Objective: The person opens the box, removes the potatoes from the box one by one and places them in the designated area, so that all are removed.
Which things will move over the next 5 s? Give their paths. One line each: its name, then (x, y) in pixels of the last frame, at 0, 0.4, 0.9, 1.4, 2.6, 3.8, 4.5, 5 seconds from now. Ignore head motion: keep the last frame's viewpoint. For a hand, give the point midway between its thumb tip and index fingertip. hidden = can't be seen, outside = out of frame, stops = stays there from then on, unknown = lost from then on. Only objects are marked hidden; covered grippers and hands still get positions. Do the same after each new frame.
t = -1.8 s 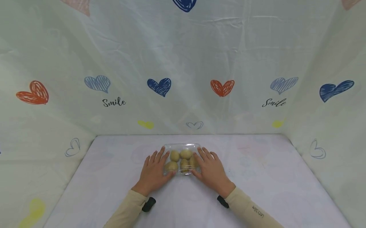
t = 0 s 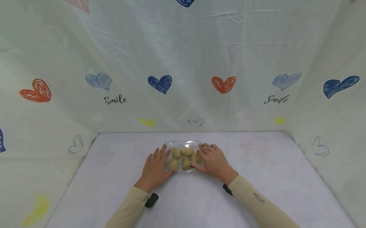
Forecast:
clear plastic box lid: (184, 155) (183, 154) (183, 154) (183, 153) (183, 150) (183, 142) (183, 136) (183, 131)
left hand: (171, 161) (171, 161) (170, 161) (169, 161) (163, 159) (160, 159) stops
right hand: (194, 161) (193, 159) (194, 161) (194, 161) (194, 160) (198, 138) stops

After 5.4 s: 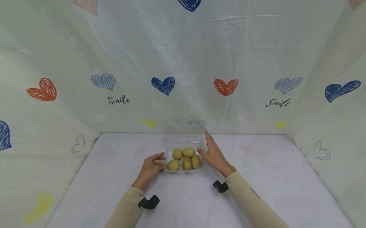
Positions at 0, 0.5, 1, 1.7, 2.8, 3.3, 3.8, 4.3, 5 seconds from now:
small yellow potato: (197, 161) (197, 161) (197, 161) (195, 162) (195, 162) (195, 162) (195, 158) (203, 155) (220, 152)
right hand: (201, 140) (200, 148) (194, 157) (192, 160) (192, 163) (194, 161) (193, 160) (201, 157) (219, 154)

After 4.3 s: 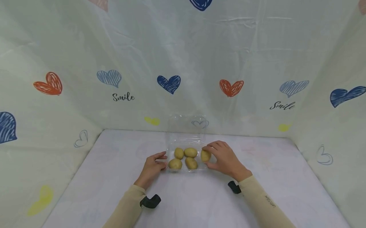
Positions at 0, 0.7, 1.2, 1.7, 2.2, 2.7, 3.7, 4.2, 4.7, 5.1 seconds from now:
small yellow potato: (206, 155) (223, 153) stops
right hand: (203, 157) (221, 154) (225, 155) (224, 154) (224, 155) (222, 154) (193, 160) (189, 163) (188, 164) (188, 167)

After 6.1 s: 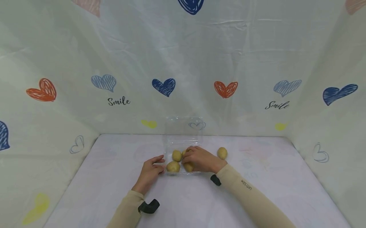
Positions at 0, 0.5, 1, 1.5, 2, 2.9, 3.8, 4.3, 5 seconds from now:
small yellow potato: (188, 166) (194, 159) (209, 156) (224, 155) (232, 155) stops
right hand: (186, 169) (191, 162) (207, 159) (222, 157) (230, 157) (231, 156) (229, 156) (218, 155) (194, 159)

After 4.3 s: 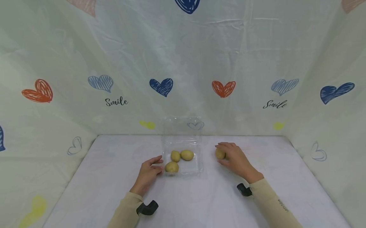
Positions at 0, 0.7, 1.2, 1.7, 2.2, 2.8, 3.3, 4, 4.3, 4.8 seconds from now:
small yellow potato: (187, 155) (187, 155) (187, 155) (186, 155) (188, 158) (189, 161) (189, 161) (190, 160) (195, 157) (209, 156)
right hand: (216, 155) (193, 159) (186, 159) (184, 160) (186, 161) (187, 163) (188, 163) (188, 161) (191, 159) (206, 160)

